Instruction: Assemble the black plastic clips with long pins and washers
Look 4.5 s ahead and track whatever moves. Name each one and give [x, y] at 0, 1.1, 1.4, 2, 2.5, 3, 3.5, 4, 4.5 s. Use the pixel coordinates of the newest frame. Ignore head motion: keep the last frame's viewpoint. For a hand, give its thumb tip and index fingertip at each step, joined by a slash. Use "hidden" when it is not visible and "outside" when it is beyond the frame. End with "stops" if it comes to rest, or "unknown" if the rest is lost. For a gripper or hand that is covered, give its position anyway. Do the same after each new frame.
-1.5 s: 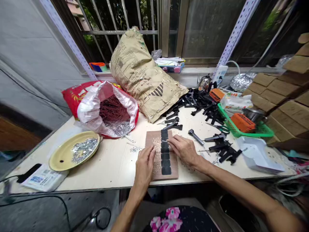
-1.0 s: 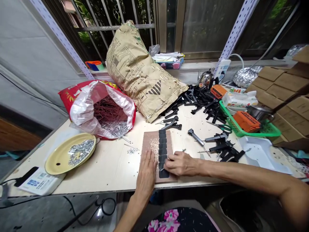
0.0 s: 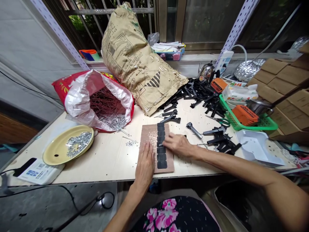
black plastic clip with long pin: [173, 142] [196, 119] stops
black plastic clip with long pin: [167, 119] [165, 115] [166, 117] [146, 146] [147, 146] [153, 148] [169, 139] [175, 142] [176, 143]
left hand: [154, 155]/[154, 145] [125, 147]/[127, 146] [124, 148]/[126, 148] [127, 150]/[127, 150] [129, 150]/[130, 148] [132, 145]/[132, 143] [146, 145]/[147, 140] [148, 149]/[149, 144] [148, 148]/[148, 143]
right hand: [167, 143]/[167, 144] [162, 118]/[162, 119] [160, 119]/[156, 117] [137, 149]/[133, 148] [140, 148]/[136, 148] [144, 147]/[141, 148] [161, 139]/[159, 138] [167, 140]/[166, 140] [166, 144]/[169, 146]

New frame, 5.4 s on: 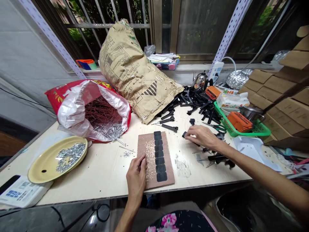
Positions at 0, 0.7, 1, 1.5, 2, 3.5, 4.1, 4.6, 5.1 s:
black plastic clip with long pin: [170, 128] [170, 128] [168, 125] [154, 153] [154, 155] [173, 153] [174, 155] [173, 153] [175, 139]
left hand: [146, 161]/[147, 156] [119, 160]/[123, 159] [120, 161]/[124, 160] [128, 158]/[129, 157] [129, 160]/[131, 158] [149, 164]/[148, 167] [150, 157]/[149, 162] [150, 154]/[152, 157] [152, 161]/[150, 150]
right hand: [185, 138]/[186, 139] [161, 127]/[160, 125] [161, 125]/[160, 126] [145, 154]/[144, 152] [143, 158]/[143, 157] [160, 159]/[158, 161] [161, 157]/[159, 157] [163, 155]/[160, 155] [167, 141]/[168, 142]

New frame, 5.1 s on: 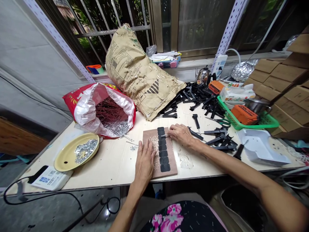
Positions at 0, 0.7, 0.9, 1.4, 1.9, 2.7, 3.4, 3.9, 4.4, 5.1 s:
black plastic clip with long pin: [178, 133] [183, 132] [184, 132] [178, 139] [180, 142] [179, 143] [178, 143] [179, 143] stops
left hand: [156, 152]/[154, 143] [162, 137]/[164, 136] [163, 136]/[164, 137] [159, 135]/[159, 136] [160, 136]/[159, 137] [161, 137]/[160, 138] [158, 136]/[159, 137] [159, 138]/[160, 138] stops
right hand: [169, 135]/[171, 136] [174, 132]/[172, 132] [175, 133]/[173, 132] [169, 138]/[166, 136] [168, 139]/[168, 139] stops

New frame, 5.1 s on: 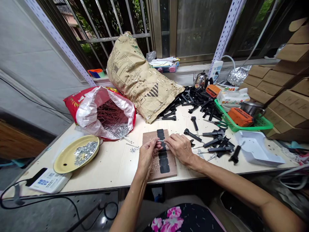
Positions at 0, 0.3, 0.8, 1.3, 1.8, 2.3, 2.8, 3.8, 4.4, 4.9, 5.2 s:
black plastic clip with long pin: [180, 143] [179, 144] [177, 143] [181, 146] [180, 148] [180, 147] [159, 153] [159, 152] [166, 177] [201, 198] [202, 201]
left hand: [158, 140]/[160, 140] [160, 140]/[160, 139] [159, 143]/[161, 141] [161, 145]/[162, 140] [159, 144]/[162, 142] [159, 143]/[161, 142] [155, 141]/[158, 137] [156, 147]/[158, 149] [169, 155]/[169, 153] [197, 174]/[199, 177] [194, 179]/[199, 191]
right hand: [166, 141]/[167, 142] [166, 142]/[167, 143] [166, 143]/[166, 145] [169, 143]/[168, 146] [167, 144]/[167, 145] [168, 144]/[167, 144] [167, 143]/[163, 136] [159, 142]/[159, 145] [168, 168]/[167, 165] [197, 182]/[193, 187] [196, 185]/[194, 192]

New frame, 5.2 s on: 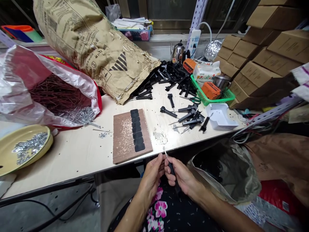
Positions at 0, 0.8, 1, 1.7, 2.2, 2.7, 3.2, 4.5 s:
black plastic clip with long pin: [172, 169] [174, 170] [176, 175] [177, 179] [172, 172] [171, 171] [171, 170] [173, 169]
left hand: [165, 153]/[169, 162] [170, 150]/[173, 153] [170, 150]/[173, 153] [172, 155]/[173, 152] [170, 154]/[171, 155] [169, 154]/[170, 154] [166, 154]/[169, 155] [169, 153]/[170, 151]
right hand: [167, 158]/[165, 164] [170, 159]/[169, 167] [170, 159]/[170, 167] [170, 165]/[170, 173] [167, 159]/[166, 164] [167, 158]/[167, 168] [165, 159]/[164, 167] [169, 155]/[167, 165]

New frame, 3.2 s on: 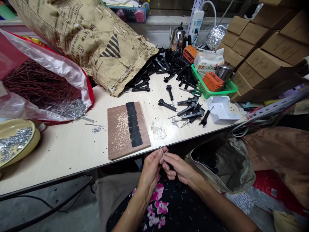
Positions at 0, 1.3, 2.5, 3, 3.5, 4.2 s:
black plastic clip with long pin: [169, 166] [171, 165] [174, 162] [174, 160] [166, 138] [119, 135]
left hand: [164, 150]/[168, 150] [167, 149]/[169, 146] [158, 152]/[158, 144] [144, 149]/[146, 142] [81, 139]/[84, 136] [81, 136]/[89, 137]
right hand: [163, 155]/[162, 162] [167, 151]/[165, 161] [171, 151]/[170, 162] [168, 149]/[164, 156] [157, 136]/[156, 130] [111, 137]/[105, 135]

